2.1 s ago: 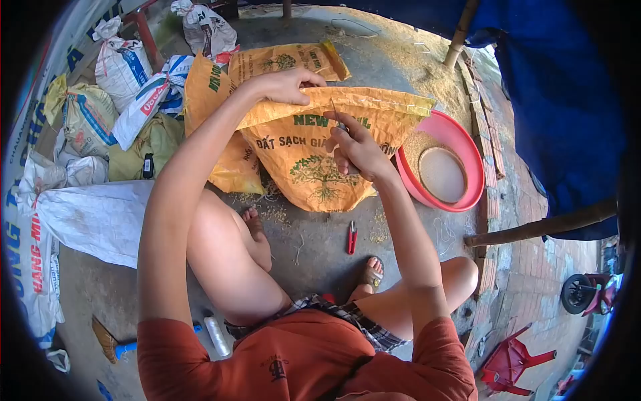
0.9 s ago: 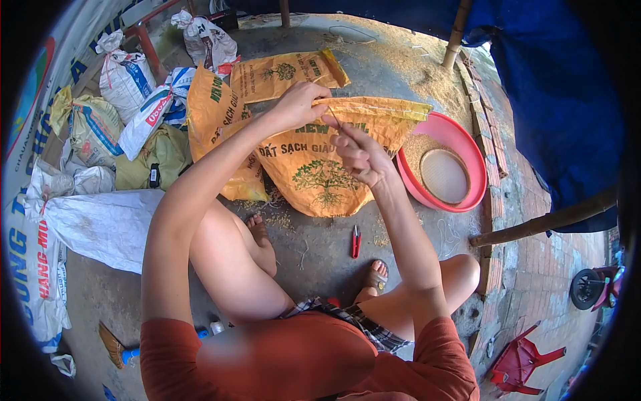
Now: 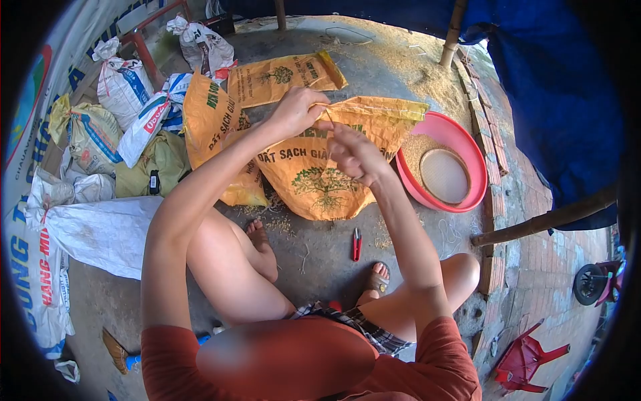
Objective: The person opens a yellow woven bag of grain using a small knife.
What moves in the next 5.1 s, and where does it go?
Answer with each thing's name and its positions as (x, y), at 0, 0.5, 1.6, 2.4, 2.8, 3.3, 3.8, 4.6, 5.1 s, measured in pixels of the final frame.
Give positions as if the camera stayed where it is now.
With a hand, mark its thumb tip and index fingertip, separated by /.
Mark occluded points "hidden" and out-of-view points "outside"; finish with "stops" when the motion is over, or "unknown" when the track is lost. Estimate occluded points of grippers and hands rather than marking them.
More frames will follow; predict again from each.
yellow woven bag with tree print: (325, 153) (323, 153) (320, 157) (324, 160) (323, 163) (323, 169) (325, 167) (324, 164) (321, 162)
small wooden-handled awl (knife): (340, 138) (334, 139) (336, 143) (333, 150) (333, 155) (337, 168) (338, 161) (337, 162) (335, 169)
left hand: (322, 106)/(328, 101) (324, 106)/(329, 103) (320, 107)/(322, 100) (339, 97)/(328, 126) (333, 108)/(321, 128) (318, 150)/(337, 143) (319, 145)/(322, 145) (319, 137)/(320, 136) (316, 120)/(315, 118)
right hand: (327, 139)/(328, 130) (329, 135)/(321, 139) (329, 134)/(322, 137) (323, 150)/(320, 150) (324, 159)/(321, 156) (329, 173)/(327, 167) (326, 170)/(326, 167) (324, 166)/(323, 168) (326, 153)/(315, 153)

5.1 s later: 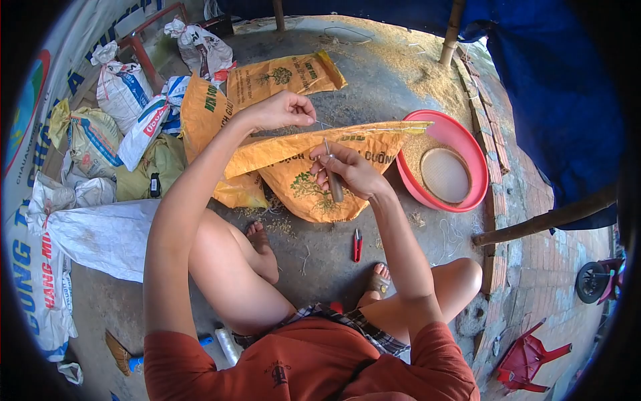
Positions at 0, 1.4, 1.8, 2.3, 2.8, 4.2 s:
small wooden-handled awl (knife): (333, 172) (342, 175) (340, 171) (341, 168) (343, 163) (345, 147)
left hand: (313, 123)/(312, 121) (310, 128)/(311, 127) (312, 121)/(316, 120) (318, 117)/(318, 115) (323, 128)/(317, 119) (326, 110)/(325, 100)
right hand: (323, 156)/(313, 156) (328, 156)/(316, 155) (333, 148)/(316, 145) (334, 144)/(320, 139) (338, 136)/(329, 132) (347, 132)/(340, 128)

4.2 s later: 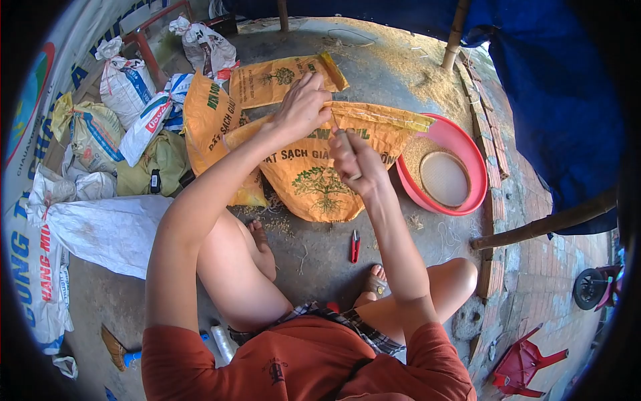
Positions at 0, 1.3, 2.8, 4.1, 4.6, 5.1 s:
small wooden-handled awl (knife): (345, 146) (335, 154) (359, 135) (367, 138) (333, 145) (360, 144)
thin white thread: hidden hidden (338, 126) (302, 103) (274, 189) (296, 135)
left hand: (328, 110)/(327, 100) (324, 113)/(315, 105) (332, 128)/(330, 122) (288, 105)/(285, 107) (199, 176)/(203, 169) (331, 96)/(328, 99)
right hand: (347, 132)/(340, 128) (337, 138)/(325, 145) (341, 130)/(341, 131) (349, 128)/(350, 121) (317, 145)/(317, 141) (350, 137)/(356, 135)

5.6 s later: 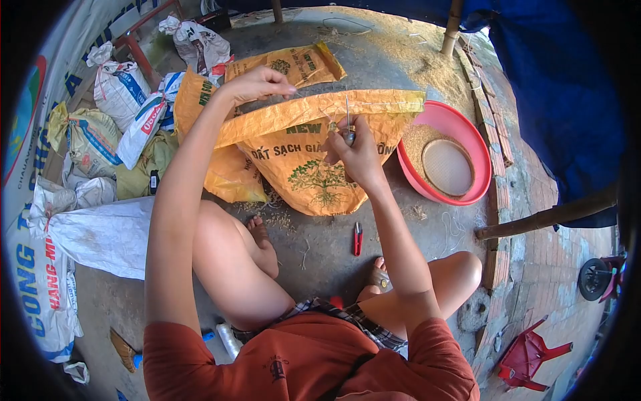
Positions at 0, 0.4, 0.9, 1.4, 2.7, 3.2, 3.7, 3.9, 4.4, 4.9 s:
yellow woven bag with tree print: (320, 146) (316, 147) (314, 149) (314, 148) (311, 150) (305, 153) (311, 148) (309, 149) (312, 150) (314, 151)
small wooden-handled awl (knife): (350, 135) (339, 138) (336, 144) (341, 141) (343, 141) (330, 149) (327, 150) (315, 158) (386, 127) (426, 124)
thin white thread: (302, 95) (285, 81) (296, 94) (296, 89) (259, 85) hidden hidden hidden hidden hidden
left hand: (295, 92)/(284, 98) (257, 51)/(262, 58) (290, 93)/(284, 87) (289, 85)/(265, 84) (233, 64)/(230, 76) (311, 107)/(308, 90) (322, 103)/(314, 95) (323, 100)/(314, 91) (318, 102)/(314, 100) (310, 96)/(307, 108)
right hand: (333, 132)/(341, 129) (323, 133)/(328, 128) (318, 138)/(315, 139) (323, 134)/(318, 137) (324, 135)/(322, 140) (312, 146)/(312, 150) (318, 152)/(318, 151) (308, 156)/(305, 152) (369, 111)/(367, 107) (416, 107)/(413, 105)

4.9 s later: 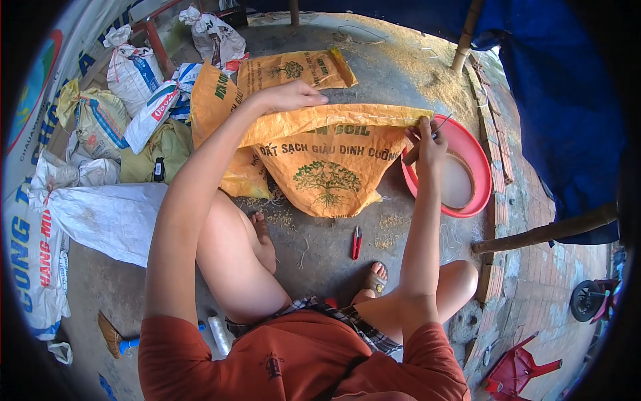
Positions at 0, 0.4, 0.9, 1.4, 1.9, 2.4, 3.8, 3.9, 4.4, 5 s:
small wooden-handled awl (knife): (433, 134) (428, 136) (427, 136) (428, 138) (424, 136) (424, 138) (426, 143) (426, 142) (428, 143) (439, 145)
thin white thread: hidden (312, 86) hidden hidden hidden (310, 104) (298, 83) (288, 80) (274, 76) hidden
left hand: (327, 97)/(322, 109) (301, 96)/(293, 103) (325, 89)/(319, 90) (320, 121)/(324, 114) (325, 121)/(304, 113) (301, 108)/(288, 109) (289, 82)/(285, 89) (266, 59)/(272, 65) (254, 64)/(245, 55) (302, 102)/(301, 89)
right hand: (425, 117)/(422, 115) (423, 116)/(421, 122) (423, 116)/(420, 122) (424, 117)/(421, 123) (419, 116)/(415, 122) (421, 116)/(418, 123) (429, 120)/(425, 123) (428, 118)/(425, 122) (430, 120)/(426, 122) (452, 118)/(446, 117)

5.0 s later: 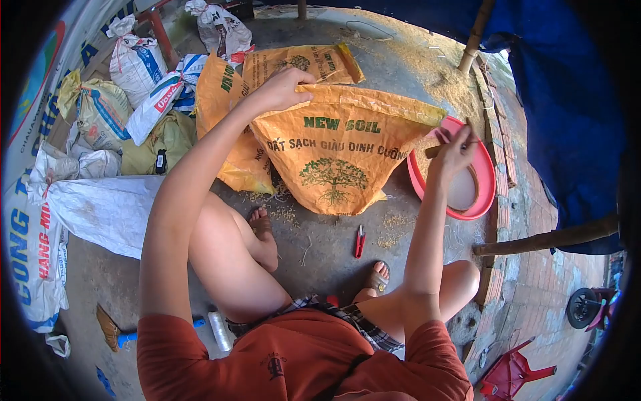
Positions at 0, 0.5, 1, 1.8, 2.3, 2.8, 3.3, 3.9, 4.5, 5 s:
small wooden-handled awl (knife): (450, 148) (332, 140) (332, 142) (334, 138) (338, 138) (336, 138) (341, 145) (335, 148) stops
thin white thread: hidden hidden hidden hidden hidden (324, 79) hidden hidden (336, 109) (335, 109)
left hand: (312, 97)/(312, 84) (310, 100)/(318, 87) (306, 103)/(315, 93) (322, 107)/(322, 95) (326, 106)/(327, 97) (328, 106)/(328, 98) (330, 123)/(337, 95) (346, 71)/(349, 88) (330, 103)/(326, 109) (323, 105)/(323, 105)
right hand: (463, 122)/(457, 120) (327, 144)/(327, 125) (327, 143)/(328, 125) (337, 132)/(322, 126) (343, 131)/(327, 125) (340, 135)/(325, 127) (344, 129)/(330, 128) (327, 139)/(322, 144) (324, 145)/(321, 146) (325, 144)/(321, 145)

